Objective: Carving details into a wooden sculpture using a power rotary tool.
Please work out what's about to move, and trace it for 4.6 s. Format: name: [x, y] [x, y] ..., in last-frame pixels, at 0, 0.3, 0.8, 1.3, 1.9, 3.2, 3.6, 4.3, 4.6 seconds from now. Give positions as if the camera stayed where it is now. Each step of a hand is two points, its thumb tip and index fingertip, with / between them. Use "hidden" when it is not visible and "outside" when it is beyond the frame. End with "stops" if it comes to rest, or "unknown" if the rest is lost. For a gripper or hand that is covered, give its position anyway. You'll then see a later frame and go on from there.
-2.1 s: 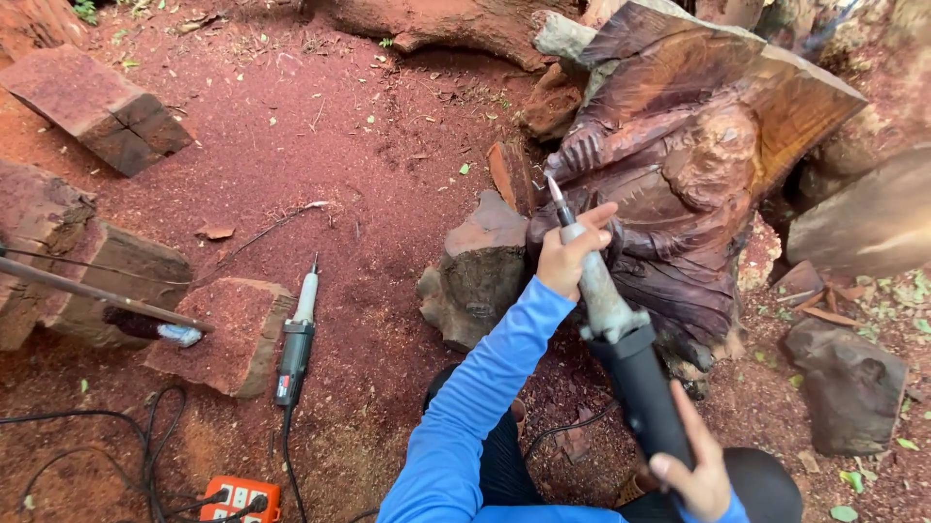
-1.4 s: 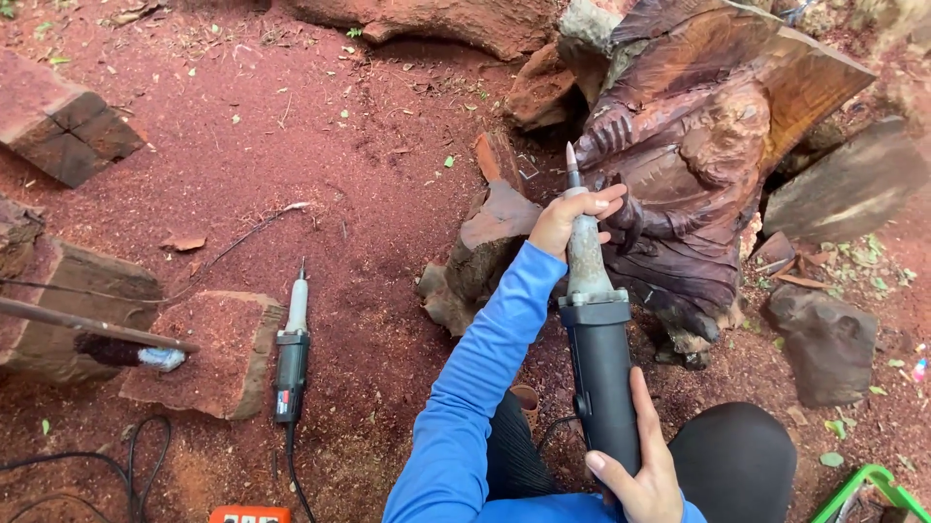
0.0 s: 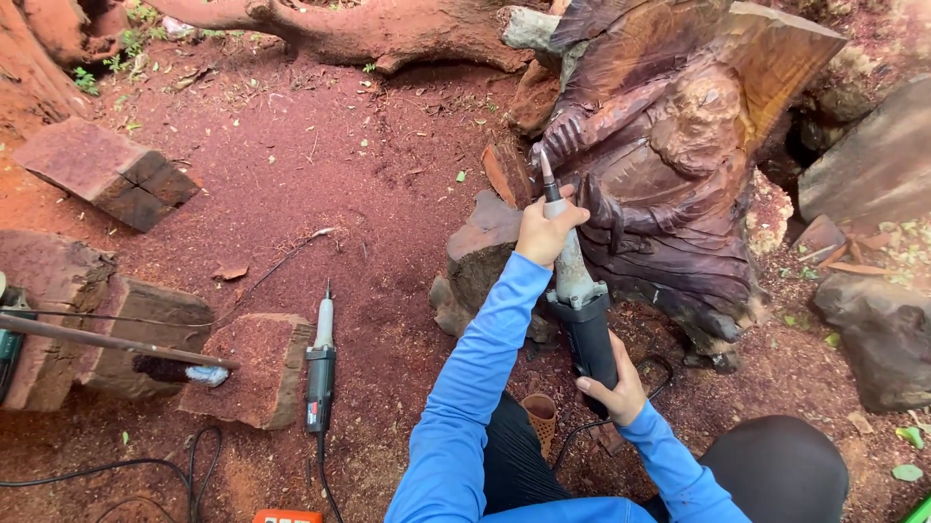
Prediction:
large black and silver rotary grinder: [579, 295] [582, 296] [578, 284] [577, 284] [579, 284] [569, 285] [591, 287] stops
left hand: [580, 214]/[573, 194] [599, 212]/[577, 197] [590, 210]/[580, 195] [590, 210]/[579, 197] [592, 206]/[578, 198] [604, 213]/[581, 209] [622, 203]/[617, 211] [606, 205]/[609, 208] [602, 205]/[605, 208]
right hand: [582, 383]/[597, 327] [578, 379]/[596, 325] [581, 340]/[583, 310] [577, 336]/[576, 313] [578, 340]/[573, 318] [573, 350]/[554, 324] [615, 352]/[585, 348] [613, 347]/[590, 335] [613, 347]/[592, 328]

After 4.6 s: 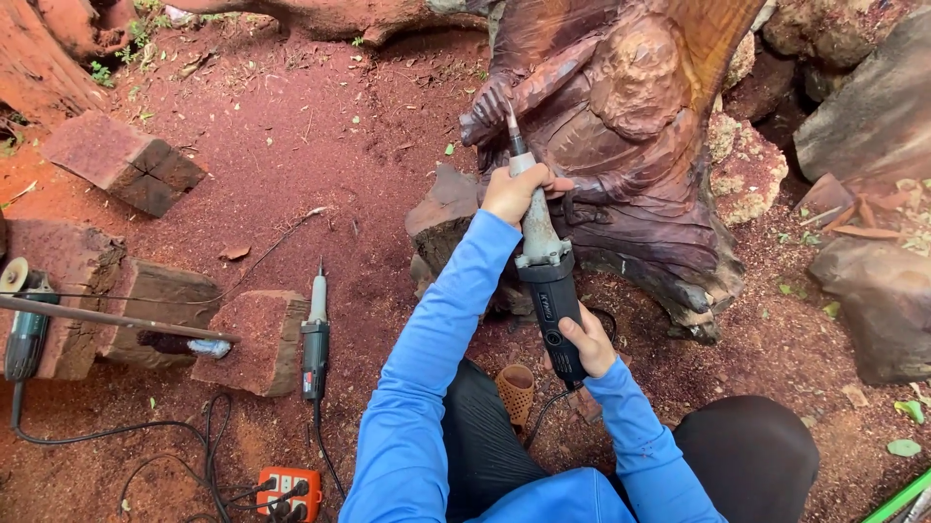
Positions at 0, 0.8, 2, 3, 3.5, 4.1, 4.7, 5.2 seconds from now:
large black and silver rotary grinder: [544, 260] [542, 260] [546, 261] [575, 251] [574, 253] [562, 317] [542, 317] [531, 321]
left hand: [548, 177]/[553, 180] [544, 180]/[553, 182] [560, 173]/[563, 177] [556, 162]/[557, 168] [558, 166]/[563, 170] [561, 246]/[567, 227] [531, 248]/[534, 241] [523, 240]/[523, 231]
right hand: [559, 321]/[545, 303] [556, 317]/[540, 299] [569, 322]/[546, 322] [603, 305]/[591, 304] [601, 308]/[589, 306] [589, 379]/[573, 350] [710, 499]/[690, 521] [570, 424]/[570, 344]

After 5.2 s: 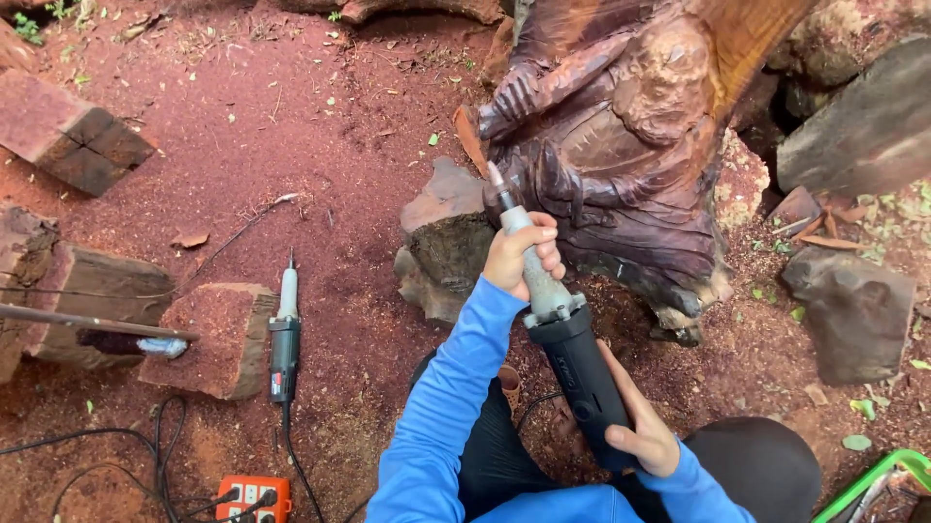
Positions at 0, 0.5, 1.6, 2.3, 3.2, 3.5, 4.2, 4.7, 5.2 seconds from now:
large black and silver rotary grinder: [557, 320] [550, 298] [648, 285] [665, 213] [628, 314] [596, 325] [596, 304] [578, 268] [577, 300]
left hand: [547, 232]/[547, 223] [537, 191]/[568, 172] [596, 168]/[598, 168] [565, 144]/[561, 147] [583, 227]/[602, 205] [574, 246]/[592, 227] [571, 234]/[588, 208] [548, 180]/[549, 191] [544, 218]/[560, 212]
right hand: [609, 432]/[595, 344] [581, 437]/[591, 330] [744, 439]/[726, 322] [821, 345]/[769, 231] [694, 435]/[693, 345] [635, 429]/[620, 344] [614, 387]/[626, 323] [595, 342]/[608, 293] [606, 380]/[609, 336]

